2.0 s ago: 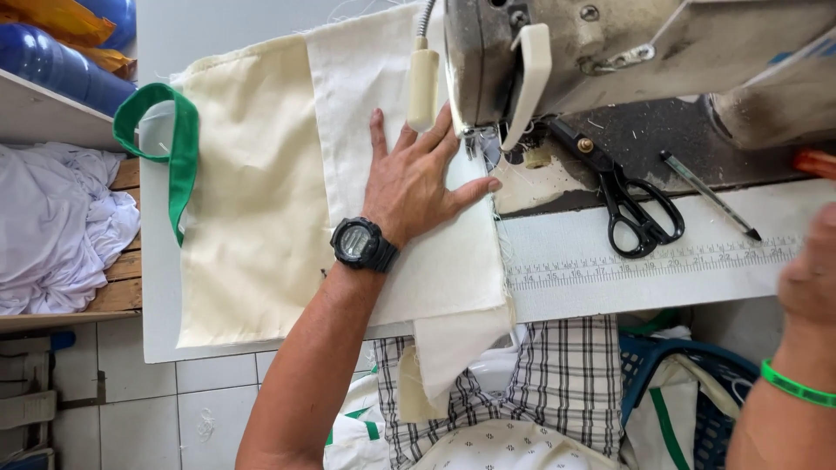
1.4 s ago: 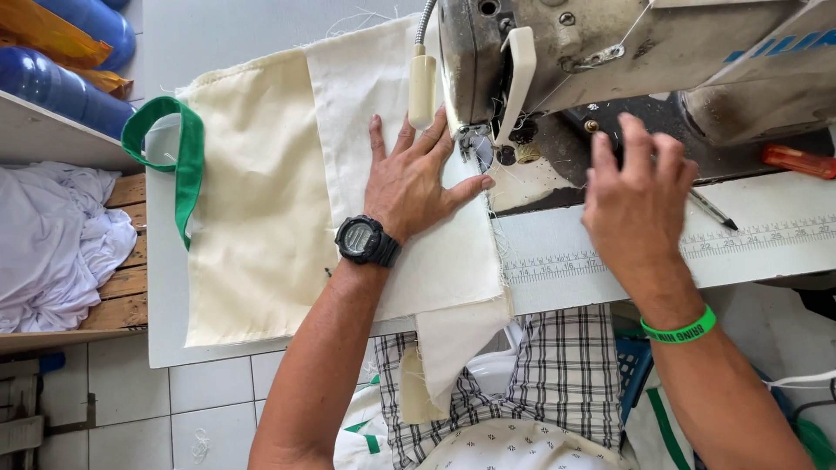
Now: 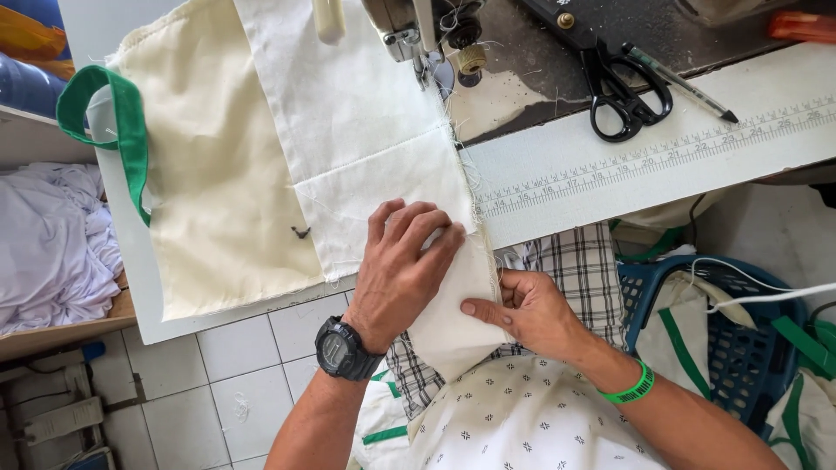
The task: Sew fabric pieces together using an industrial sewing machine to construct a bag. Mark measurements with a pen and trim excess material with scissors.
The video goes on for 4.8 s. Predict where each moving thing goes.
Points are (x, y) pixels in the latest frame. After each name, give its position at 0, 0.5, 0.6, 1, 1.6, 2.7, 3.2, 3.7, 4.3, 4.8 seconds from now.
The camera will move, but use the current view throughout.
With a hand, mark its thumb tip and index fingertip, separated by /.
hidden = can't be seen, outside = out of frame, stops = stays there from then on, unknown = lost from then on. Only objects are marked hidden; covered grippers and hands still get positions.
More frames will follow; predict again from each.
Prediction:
ballpoint pen: (681, 82) (681, 82) (681, 82) (681, 82) (681, 82) (720, 194) (584, 220) (538, 194) (523, 205) (506, 201)
left hand: (458, 237)/(462, 230) (462, 239)/(466, 231) (463, 240)/(467, 231) (460, 241)/(467, 231) (464, 259)/(466, 239) (464, 238)/(464, 235) (459, 241)/(469, 233) (461, 247)/(473, 232) stops
right hand: (471, 310)/(473, 302) (467, 313)/(467, 304) (467, 314)/(468, 305) (465, 315)/(468, 308) (565, 259)/(569, 245) (644, 169)/(643, 159) (527, 213)/(521, 208) (480, 189)/(504, 217) (468, 196)/(493, 221) (459, 197)/(488, 217)

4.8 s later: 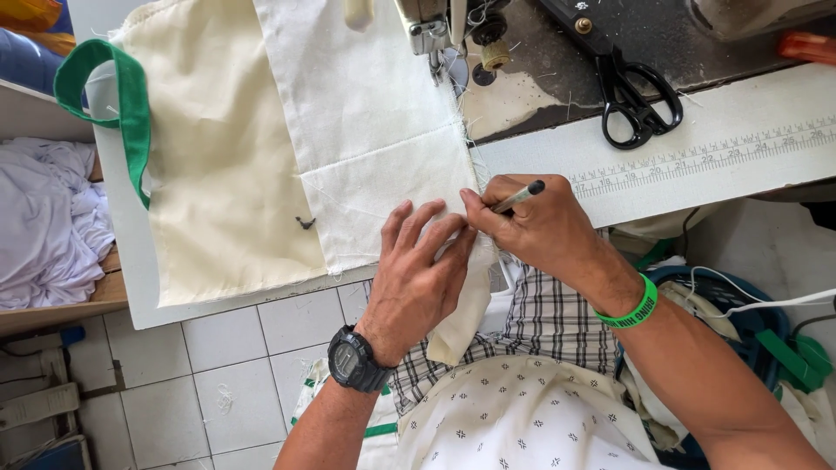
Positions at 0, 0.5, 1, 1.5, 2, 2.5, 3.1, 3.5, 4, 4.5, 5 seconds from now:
ballpoint pen: (515, 198) (530, 194) (674, 125) (723, 78) (765, 92) stops
left hand: (465, 251)/(477, 232) (464, 251)/(476, 232) (465, 240)/(471, 230) (462, 235)/(465, 231) (464, 238)/(466, 232) (465, 239)/(472, 232) (472, 261)/(478, 246) (475, 261)/(476, 248) (467, 200)/(463, 145) (466, 197)/(470, 138) (464, 196)/(470, 137)
right hand: (464, 194)/(492, 215) (478, 183)/(501, 213) (606, 133)/(620, 152) (720, 86)/(745, 63) (537, 275)/(519, 269) (500, 263)/(486, 255) (504, 265)/(484, 259) (501, 271)/(489, 264) (502, 268)/(488, 262) (501, 264)/(484, 256) (501, 262)/(483, 253)

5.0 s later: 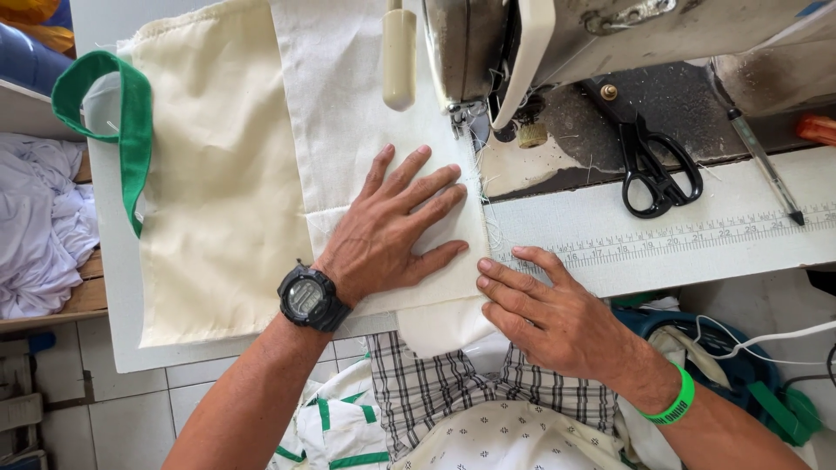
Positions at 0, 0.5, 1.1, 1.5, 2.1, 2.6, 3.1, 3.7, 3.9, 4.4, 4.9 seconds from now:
cream and white fabric bag with green handle: (306, 188) (308, 184) (305, 151) (303, 136) (295, 109) (288, 87) (289, 94) (290, 89) (294, 87) stops
left hand: (461, 249)/(471, 190) (466, 245)/(463, 192) (459, 210)/(454, 151) (457, 190)/(448, 132) (446, 156)/(445, 100) (457, 190)/(465, 177) (456, 184)/(457, 180) (456, 182)/(458, 180) (455, 188)/(463, 185) (460, 208)/(469, 190) (456, 208)/(467, 187)
right hand: (496, 324)/(478, 313) (500, 310)/(490, 309) (491, 270)/(485, 269) (490, 251)/(484, 249) (490, 223)/(476, 224) (484, 221)/(474, 207) (492, 232)/(481, 215) (489, 229)/(480, 214) (490, 231)/(481, 217) (489, 229)/(477, 211) (486, 224)/(476, 208)

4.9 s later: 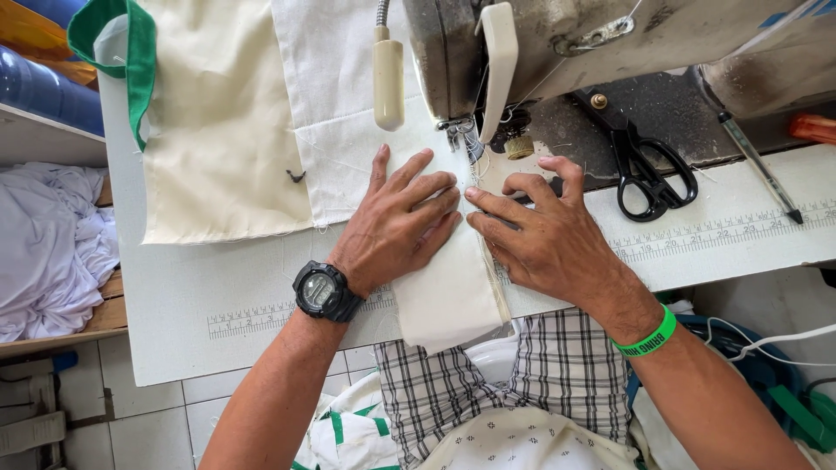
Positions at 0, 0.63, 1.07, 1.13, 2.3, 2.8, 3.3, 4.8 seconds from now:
cream and white fabric bag with green handle: (294, 108) (290, 100) (292, 97) (290, 95) (279, 88) (283, 93) (284, 95) (287, 107)
black tailor's scissors: (624, 140) (624, 140) (624, 140) (624, 140) (624, 140) (624, 140) (624, 140) (646, 161)
left hand: (452, 218)/(462, 197) (450, 204)/(456, 182) (447, 190)/(453, 171) (447, 188)/(452, 169) (440, 186)/(446, 170) (439, 187)/(446, 171) (440, 186)/(448, 165) (469, 187)/(451, 165)
right hand: (480, 232)/(470, 217) (475, 218)/(468, 203) (477, 207)/(468, 192) (478, 204)/(469, 191) unknown

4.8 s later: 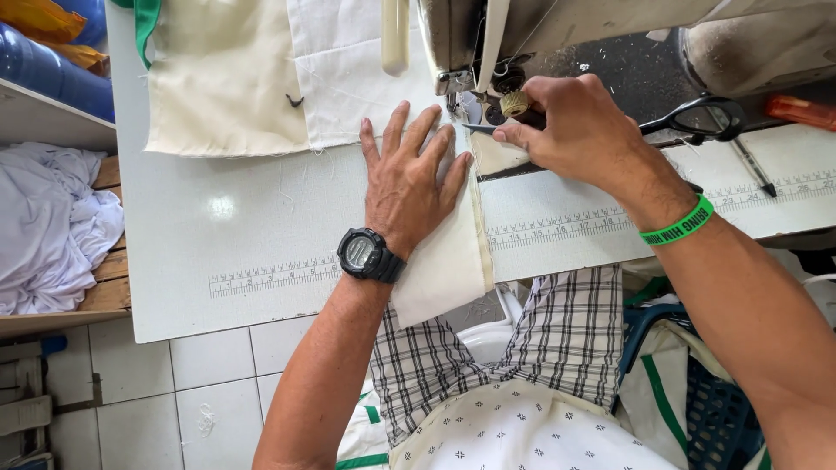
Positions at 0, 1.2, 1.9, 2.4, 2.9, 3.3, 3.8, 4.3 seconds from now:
cream and white fabric bag with green handle: (298, 68) (300, 73) (299, 80) (297, 82) (295, 83) (297, 85) (300, 87) (295, 77)
black tailor's scissors: (634, 131) (623, 134) (618, 140) (617, 139) (614, 142) (616, 144) (651, 151) (649, 168)
left hand: (467, 156)/(451, 135) (466, 159)/(451, 136) (466, 158)/(450, 137) (466, 158)/(450, 139) (464, 158)/(450, 139) (465, 158)/(450, 141) (401, 148)/(407, 119) (277, 162)/(296, 148)
right hand: (497, 133)/(539, 124) (480, 136)/(544, 146) (480, 133)/(486, 111) (480, 132)/(485, 108) (481, 136)/(491, 113) (481, 138)/(498, 117) (528, 124)/(532, 92) (571, 134)/(538, 98)

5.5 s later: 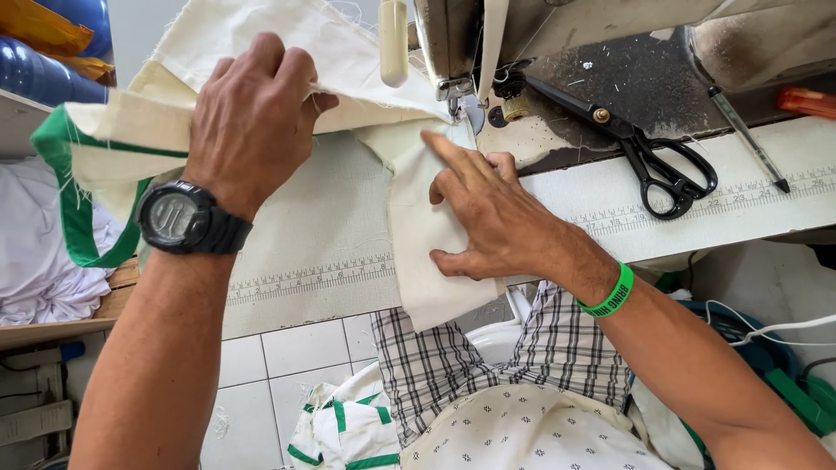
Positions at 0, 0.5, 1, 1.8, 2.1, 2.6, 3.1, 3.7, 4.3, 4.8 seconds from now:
cream and white fabric bag with green handle: (268, 98) (267, 84) (274, 132) (324, 236) (322, 224) (330, 230) (318, 224) (315, 231) (326, 231) (327, 228)
left hand: (333, 99)/(299, 84) (327, 90)/(367, 70) (363, 185)/(373, 161) (432, 185)/(421, 184) (439, 176)/(428, 188) (429, 161)/(432, 188) (442, 187)/(441, 187) (442, 198)/(435, 202) (452, 220)/(439, 209) (453, 217)/(443, 198)
right hand: (440, 259)/(445, 206) (437, 270)/(434, 208) (425, 274)/(424, 208) (413, 273)/(411, 189) (409, 267)/(422, 193) (403, 263)/(414, 207) (466, 140)/(473, 134) (530, 85)/(485, 92) (468, 105)/(469, 107) (462, 106)/(470, 101)

